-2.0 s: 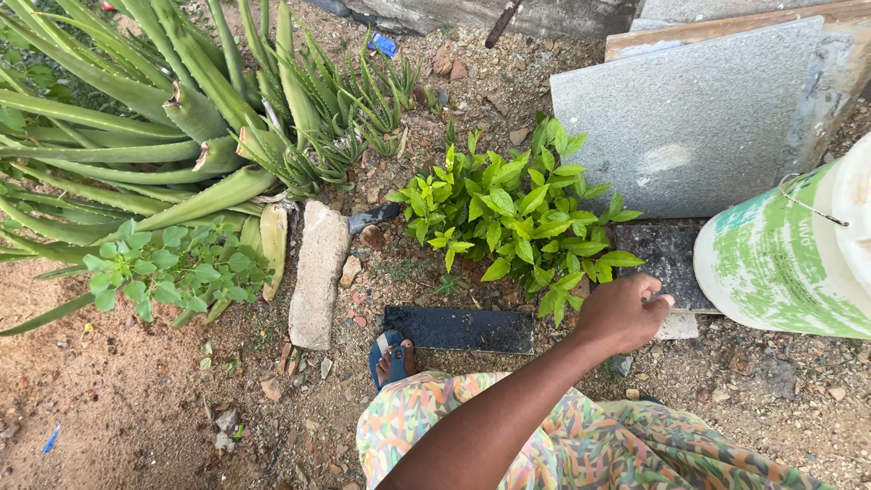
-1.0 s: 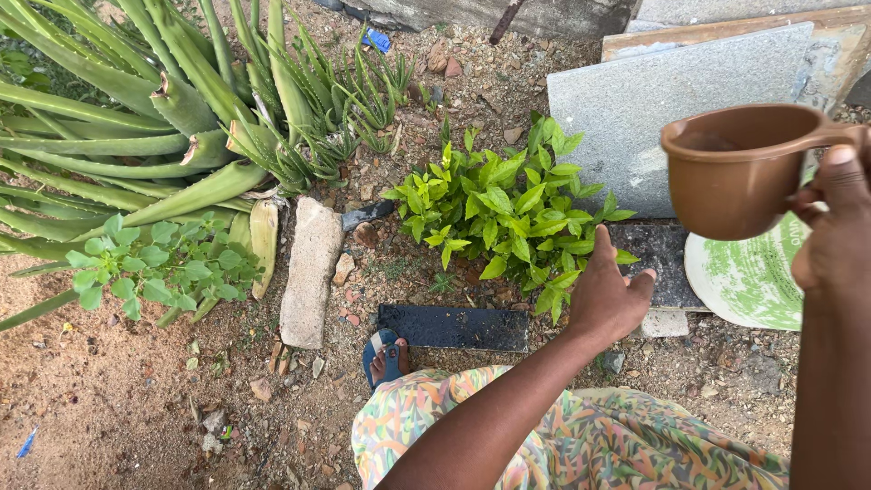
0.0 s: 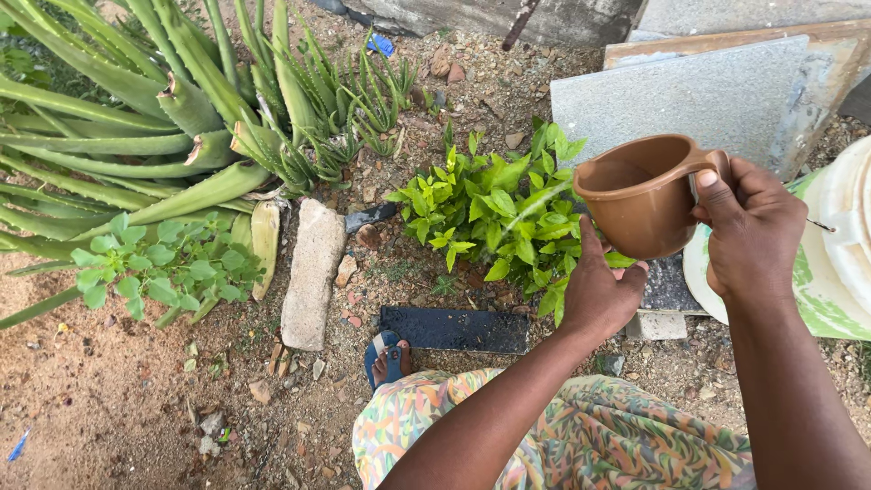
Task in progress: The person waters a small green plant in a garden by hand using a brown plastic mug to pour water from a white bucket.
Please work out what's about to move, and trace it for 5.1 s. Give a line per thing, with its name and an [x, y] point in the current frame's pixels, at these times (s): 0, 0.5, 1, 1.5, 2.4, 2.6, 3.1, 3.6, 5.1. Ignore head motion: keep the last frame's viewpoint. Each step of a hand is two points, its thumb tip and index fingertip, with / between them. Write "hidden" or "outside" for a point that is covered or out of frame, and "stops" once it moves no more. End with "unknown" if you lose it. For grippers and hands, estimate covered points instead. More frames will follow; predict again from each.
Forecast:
brown plastic mug: [640, 196] [670, 185] [678, 195] [660, 199] [637, 206] stops
left hand: [643, 268]/[576, 218] [712, 363]/[711, 374] [719, 373]/[725, 379] [621, 280]/[605, 260] [644, 271]/[599, 227] [644, 271]/[603, 226] [638, 272]/[601, 229] stops
right hand: [706, 171]/[704, 161] [746, 165]/[742, 158] [756, 176]/[747, 171] [731, 179]/[730, 164] [700, 189]/[701, 175] stops

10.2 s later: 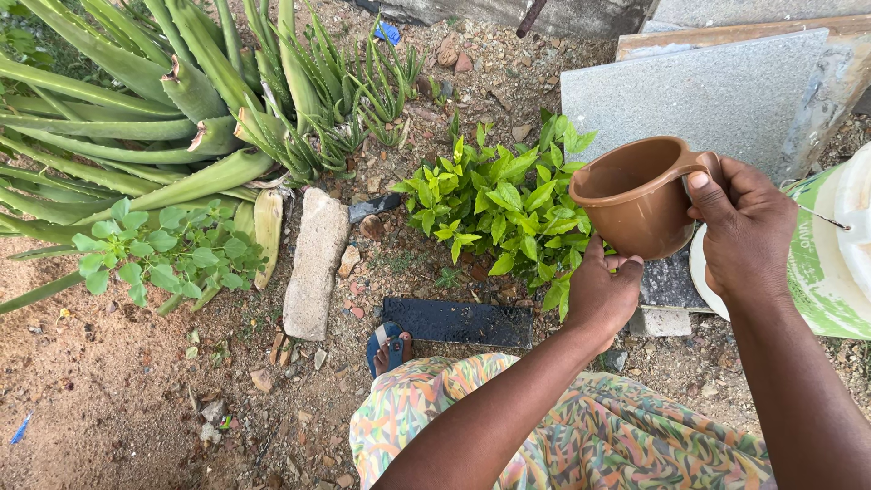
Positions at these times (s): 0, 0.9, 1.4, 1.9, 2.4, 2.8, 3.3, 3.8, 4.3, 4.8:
right hand: [694, 176]/[696, 163] [687, 178]/[691, 162] [689, 178]/[692, 163] [688, 179]/[691, 163] [688, 177]/[692, 163] [690, 177]/[692, 164] [698, 174]/[699, 161] [707, 170]/[709, 158] stops

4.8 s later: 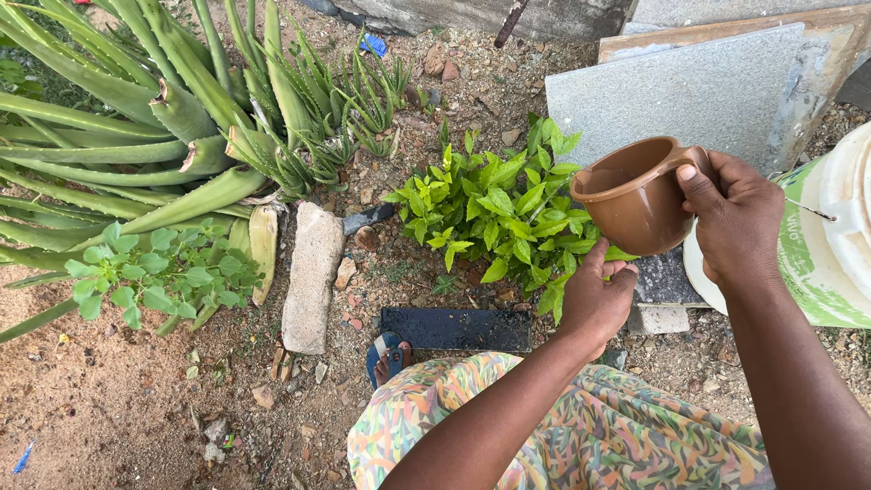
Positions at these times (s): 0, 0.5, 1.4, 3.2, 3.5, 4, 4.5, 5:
brown plastic mug: [634, 195] [633, 194] [640, 193] outside outside outside outside [865, 178]
left hand: [634, 272]/[600, 238] [637, 272]/[606, 238] [639, 275]/[613, 242] [654, 307]/[652, 296] [648, 307]/[639, 298] [656, 321]/[649, 311] [671, 324]/[664, 310] [669, 315]/[660, 303]
right hand: [684, 170]/[687, 156] [682, 168]/[686, 154] [691, 169]/[695, 154] outside outside outside outside outside

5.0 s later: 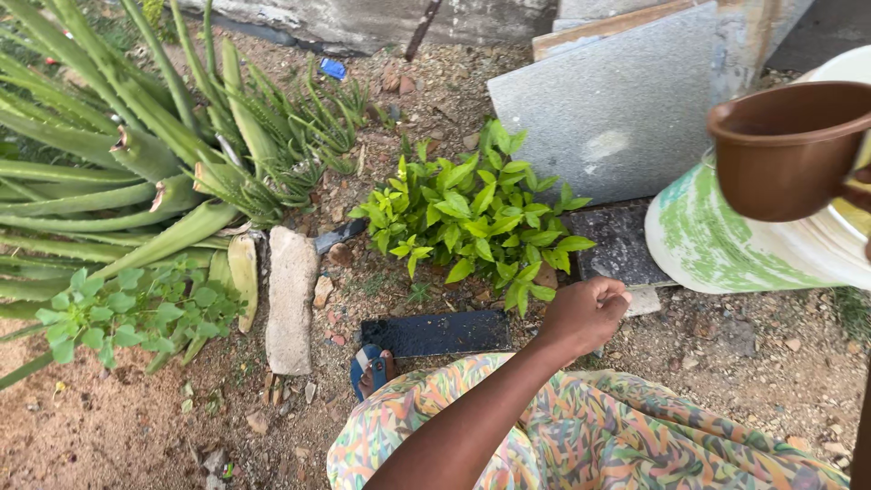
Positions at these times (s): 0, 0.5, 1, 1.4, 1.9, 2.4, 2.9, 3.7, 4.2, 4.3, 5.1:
brown plastic mug: [787, 150] [620, 162] [562, 180] [560, 181] [566, 185] [568, 188] stops
left hand: [625, 299]/[619, 288] [608, 277]/[590, 255] [588, 257]/[537, 227] [588, 258]/[540, 225] [591, 259]/[546, 225] [593, 260]/[550, 225] stops
right hand: [823, 141]/[816, 139] [688, 140]/[686, 130] [606, 160]/[607, 148] [604, 163]/[606, 150] [609, 170]/[611, 155] [612, 175]/[614, 158] stops

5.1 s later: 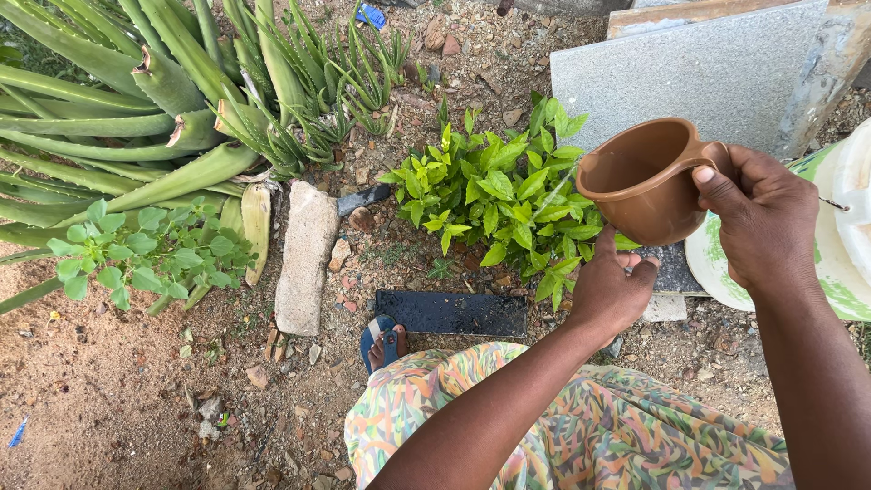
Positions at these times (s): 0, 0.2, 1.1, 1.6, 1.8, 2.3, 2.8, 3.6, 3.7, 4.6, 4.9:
right hand: [700, 174]/[703, 155] [699, 173]/[702, 153] [697, 174]/[701, 155] [693, 175]/[698, 155] [693, 175]/[698, 154] [689, 174]/[694, 153] [686, 172]/[691, 153] stops

